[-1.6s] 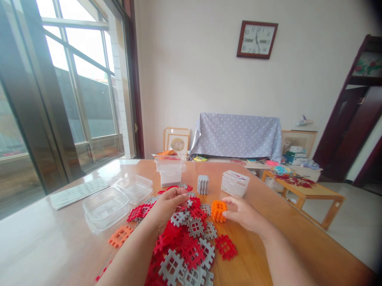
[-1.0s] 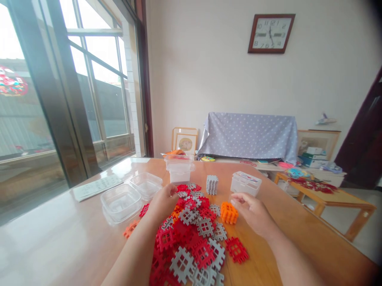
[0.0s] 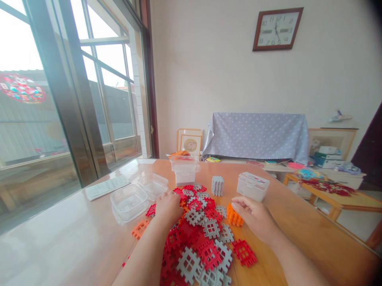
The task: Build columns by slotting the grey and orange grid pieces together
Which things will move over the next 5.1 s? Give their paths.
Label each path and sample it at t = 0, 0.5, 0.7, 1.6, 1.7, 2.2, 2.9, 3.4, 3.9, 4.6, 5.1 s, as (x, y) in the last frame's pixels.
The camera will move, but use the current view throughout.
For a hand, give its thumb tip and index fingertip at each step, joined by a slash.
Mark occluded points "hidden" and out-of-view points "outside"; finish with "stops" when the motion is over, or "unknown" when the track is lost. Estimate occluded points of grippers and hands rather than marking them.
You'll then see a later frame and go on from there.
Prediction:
orange grid piece: hidden hidden hidden hidden hidden hidden (181, 192) (209, 202) (220, 209) (216, 211) (235, 199)
left hand: (179, 208)/(178, 207) (181, 206)/(179, 206) (182, 206)/(180, 204) (183, 206)/(179, 202) (183, 206)/(179, 202) (181, 206)/(180, 201) (185, 195)/(182, 184) (205, 190)/(205, 196) (215, 204)/(213, 207) (214, 204)/(212, 206) (211, 199)/(208, 200)
right hand: (235, 205)/(231, 203) (234, 205)/(231, 204) (233, 206)/(229, 205) (230, 208)/(227, 208) (229, 208)/(226, 208) (230, 209)/(226, 208) (229, 208)/(226, 208) (222, 217)/(220, 208) (226, 208)/(220, 200) (227, 223)/(220, 201) (240, 209)/(237, 194)

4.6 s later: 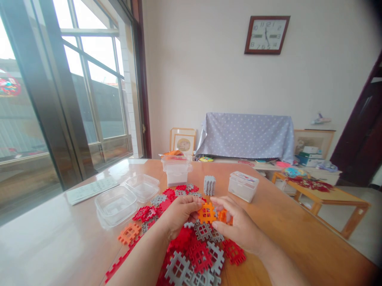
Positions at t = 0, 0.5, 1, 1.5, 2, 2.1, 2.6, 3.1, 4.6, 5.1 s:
orange grid piece: (207, 212) (225, 199) (226, 205) (226, 207) (226, 207) (226, 207) (226, 207) (226, 207) hidden hidden
orange grid piece: hidden hidden (176, 217) (176, 217) (176, 217) (177, 215) (175, 213) (184, 201) (210, 206) (228, 203)
left hand: (204, 205)/(203, 206) (201, 200)/(199, 201) (194, 193)/(192, 197) (191, 193)/(189, 196) (172, 220)/(178, 214) (173, 223)/(178, 215) (176, 214)/(175, 216) (182, 193)/(183, 201) (208, 209)/(202, 204) (198, 197)/(194, 198)
right hand: (217, 223)/(210, 201) (230, 208)/(228, 194) (233, 213)/(230, 200) (233, 212)/(232, 199) (230, 203)/(228, 199) (230, 203)/(227, 199) (229, 204)/(226, 200) (226, 204)/(222, 203) (217, 216)/(214, 198) (234, 211)/(232, 198)

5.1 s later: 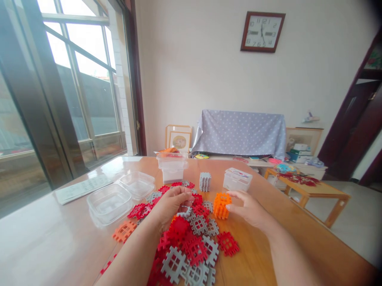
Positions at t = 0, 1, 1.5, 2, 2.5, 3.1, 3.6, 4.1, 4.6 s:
orange grid piece: hidden hidden hidden hidden (169, 200) (202, 196) (209, 204) (208, 204) (205, 200)
left hand: (193, 194)/(190, 194) (176, 223)/(177, 214) (165, 220)/(166, 220) (165, 213)/(167, 214) (162, 199)/(163, 201) (196, 199)/(194, 197) (205, 201)/(203, 197) (208, 207)/(203, 203) (205, 204)/(198, 201)
right hand: (229, 206)/(226, 194) (220, 201)/(217, 202) (218, 202)/(216, 202) (219, 201)/(216, 202) (219, 201)/(216, 203) (214, 204)/(210, 195) (215, 205)/(212, 193) (214, 204)/(209, 195) (210, 210)/(211, 192)

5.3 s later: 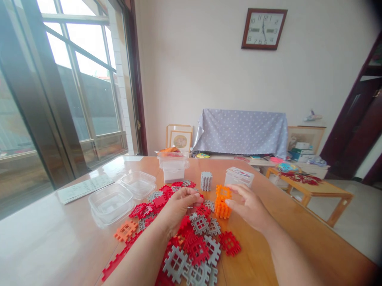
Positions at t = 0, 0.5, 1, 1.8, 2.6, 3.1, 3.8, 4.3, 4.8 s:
orange grid piece: (223, 194) (223, 199) (222, 202) (222, 202) (222, 202) (222, 202) hidden hidden hidden
orange grid piece: (177, 240) (177, 240) (177, 240) (177, 240) (174, 241) (174, 240) (189, 196) (196, 200) (204, 208)
left hand: (200, 195)/(197, 196) (194, 191)/(191, 195) (175, 182)/(174, 184) (157, 180)/(156, 181) (159, 180)/(159, 182) (158, 180)/(158, 181) (173, 182)/(174, 186) (187, 197)/(186, 195) (194, 202)/(192, 199)
right hand: (228, 201)/(225, 187) (229, 205)/(225, 192) (219, 207)/(216, 199) (167, 238)/(163, 225) (169, 254)/(159, 241) (167, 263)/(165, 237) (185, 192)/(187, 190) (198, 203)/(200, 188) (207, 218)/(205, 200)

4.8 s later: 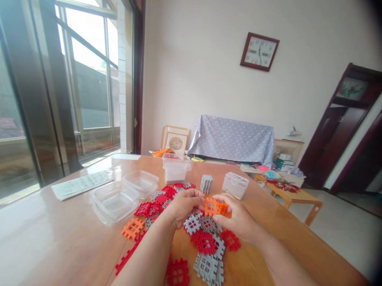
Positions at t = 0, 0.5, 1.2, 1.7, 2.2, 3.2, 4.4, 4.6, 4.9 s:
orange grid piece: (212, 207) (226, 197) (223, 202) (223, 202) (223, 202) hidden hidden hidden hidden
orange grid piece: (133, 228) (133, 228) (133, 228) (135, 227) (136, 227) (200, 191) (208, 197) (206, 200) (209, 198)
left hand: (206, 200)/(203, 198) (197, 188)/(194, 190) (153, 174)/(153, 176) (90, 190)/(105, 185) (77, 192)/(97, 183) (190, 180)/(190, 187) (204, 193)/(204, 190) stops
right hand: (217, 215)/(214, 199) (232, 204)/(230, 195) (196, 211)/(192, 207) (146, 219)/(141, 224) (126, 233)/(129, 225) (207, 193)/(203, 186) (218, 195)/(214, 185) (213, 209)/(206, 190) (210, 207)/(209, 189)

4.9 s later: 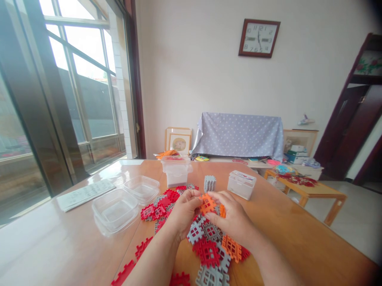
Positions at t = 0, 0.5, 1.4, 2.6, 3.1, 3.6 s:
orange grid piece: (208, 204) (234, 193) (231, 201) (231, 201) hidden hidden
orange grid piece: (232, 247) (232, 247) (234, 246) (228, 211) (218, 206) (218, 209)
left hand: (205, 200)/(200, 195) (205, 195)/(203, 197) (242, 267)/(240, 243) (224, 210)/(220, 220) (214, 198)/(213, 205) (214, 201)/(211, 201)
right hand: (210, 214)/(208, 193) (235, 200)/(233, 186) (239, 194)/(238, 191) (240, 189)/(236, 186) (229, 197)/(222, 190) (225, 201)/(222, 202)

